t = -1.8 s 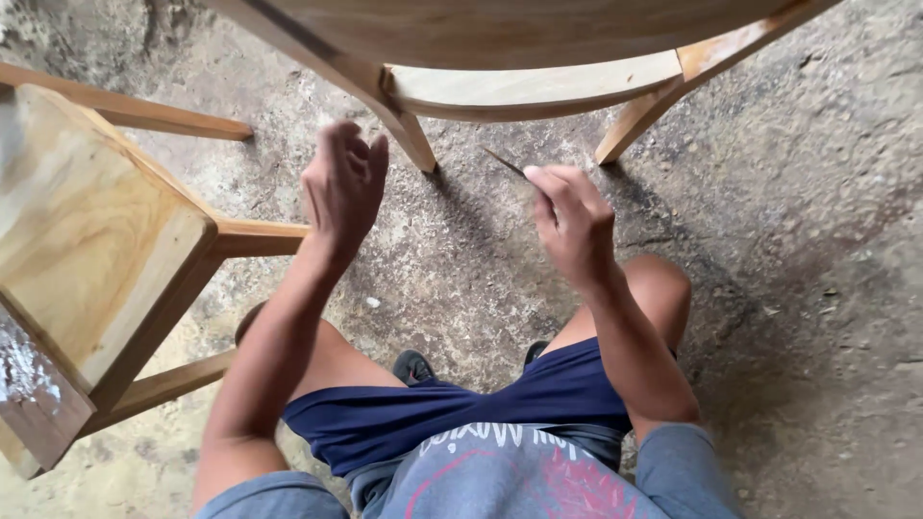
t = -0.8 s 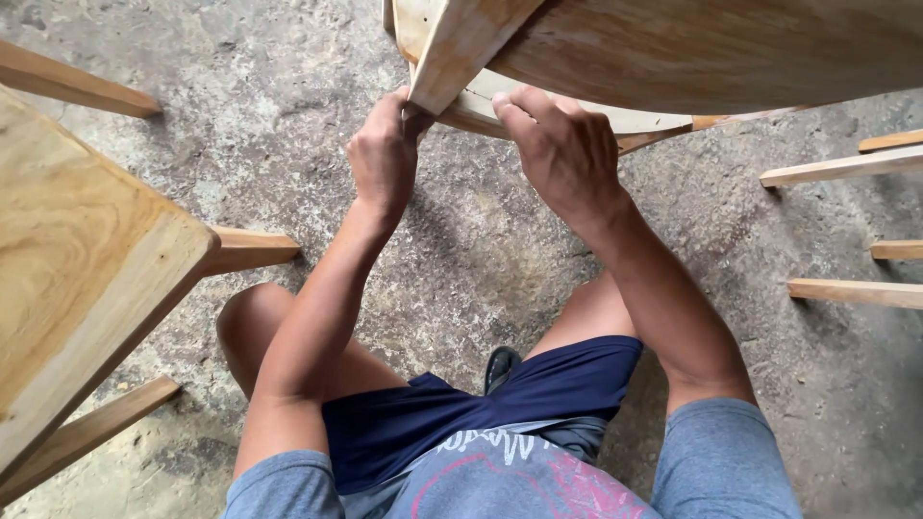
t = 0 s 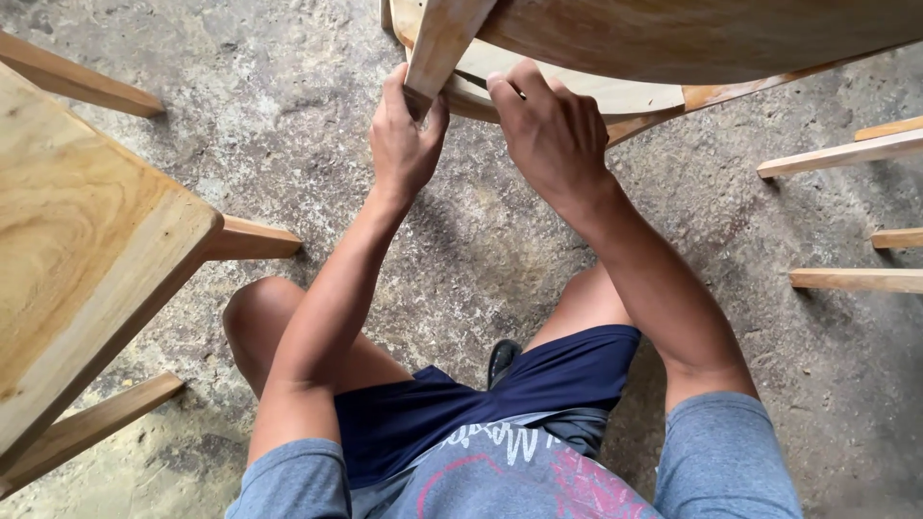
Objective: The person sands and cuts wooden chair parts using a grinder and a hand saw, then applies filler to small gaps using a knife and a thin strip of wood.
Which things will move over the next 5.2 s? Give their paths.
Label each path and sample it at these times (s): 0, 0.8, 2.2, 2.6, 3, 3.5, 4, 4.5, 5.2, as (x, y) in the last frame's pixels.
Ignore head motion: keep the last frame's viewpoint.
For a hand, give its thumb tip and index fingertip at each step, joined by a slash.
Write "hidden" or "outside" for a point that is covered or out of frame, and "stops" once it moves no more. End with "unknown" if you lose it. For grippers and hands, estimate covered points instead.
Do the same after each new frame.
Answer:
dark-bladed knife: (487, 85) (477, 82) (469, 76) (497, 97) (436, 197) (393, 281) (262, 249) (250, 241) (245, 222)
brown wooden board with filler: (15, 476) (15, 476) (15, 476) (15, 476) (15, 476) outside (106, 372) (67, 373) (64, 376)
left hand: (440, 95)/(408, 61) (443, 96)/(406, 62) (430, 108)/(402, 74) (433, 109)/(407, 81) (230, 302)/(266, 296) (0, 497)/(29, 472) (177, 379)/(200, 380) (177, 384)/(209, 382) (172, 389)/(198, 382)
right hand: (503, 95)/(500, 78) (496, 99)/(495, 81) (488, 78)/(494, 94) (512, 106)/(507, 101) (450, 219)/(439, 191) (415, 283)/(398, 269) (288, 248)/(285, 236) (277, 255)/(295, 252) (272, 231)/(283, 225)

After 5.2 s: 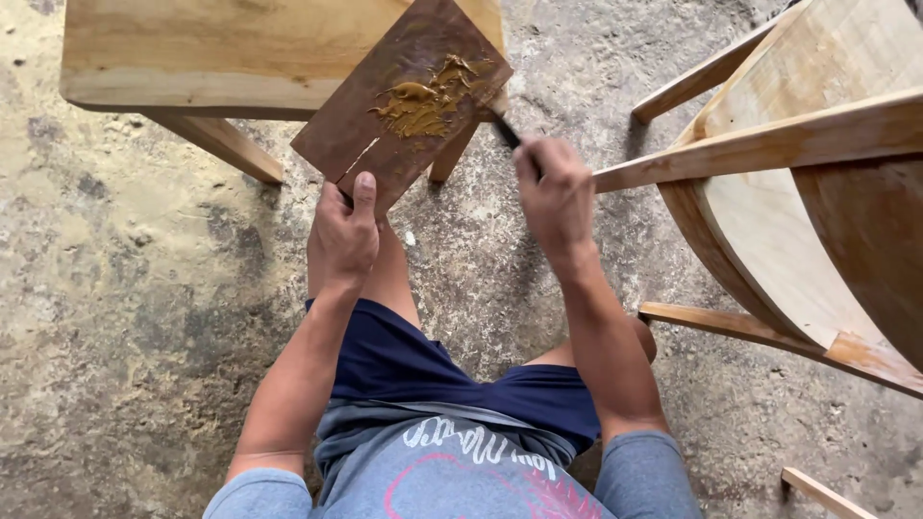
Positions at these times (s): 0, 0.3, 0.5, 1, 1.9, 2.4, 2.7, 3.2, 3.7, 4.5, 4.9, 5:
dark-bladed knife: (508, 134) (502, 141) (513, 135) (481, 156) (476, 147) (468, 215) (513, 203) (487, 186) (474, 155) (539, 237) (596, 235) (603, 239)
brown wooden board with filler: (402, 105) (405, 111) (410, 119) (419, 122) (416, 125) (410, 116) (411, 118) (403, 126) (406, 121) (357, 83) (370, 50) (370, 50)
left hand: (364, 176)/(367, 190) (365, 177)/(369, 191) (346, 173)/(359, 178) (359, 181)/(368, 177) (352, 181)/(359, 175) (351, 173)/(356, 157) (353, 176)/(360, 165) (350, 176)/(358, 169) (352, 173)/(359, 159) (321, 143)/(332, 137) (435, 205)/(450, 240) (473, 216)/(485, 251)
right hand: (516, 155)/(522, 158) (509, 155)/(512, 163) (517, 161)/(518, 155) (466, 177)/(470, 165) (472, 188)/(482, 166) (479, 244)/(477, 223) (509, 233)/(517, 215) (485, 202)/(491, 192) (474, 186)/(483, 179) (549, 252)/(538, 236) (626, 277)/(563, 261) (635, 283)/(570, 265)

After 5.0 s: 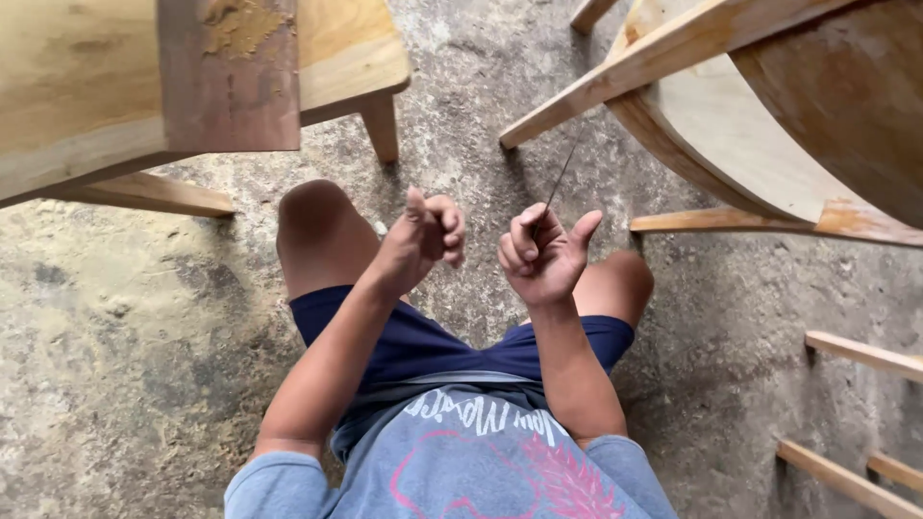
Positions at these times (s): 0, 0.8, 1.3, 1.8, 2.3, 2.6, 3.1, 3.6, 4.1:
dark-bladed knife: (557, 182) (543, 180) (564, 187) (564, 195) (590, 188) (631, 202) (620, 234) (633, 228) (671, 158)
left hand: (414, 200)/(442, 230) (553, 279)/(557, 252) (548, 276)/(549, 264) (560, 274)/(556, 271) (563, 289)/(564, 280) (516, 242)/(526, 269) (531, 246)/(506, 275) (562, 148)/(568, 144) unknown
right hand: (602, 217)/(530, 220) (620, 244)/(555, 166) (634, 248)/(570, 167) (618, 264)/(572, 181) (647, 253)/(583, 172) (660, 247)/(592, 202) (619, 272)/(584, 235) (619, 261)/(626, 234) (664, 187)/(676, 160)

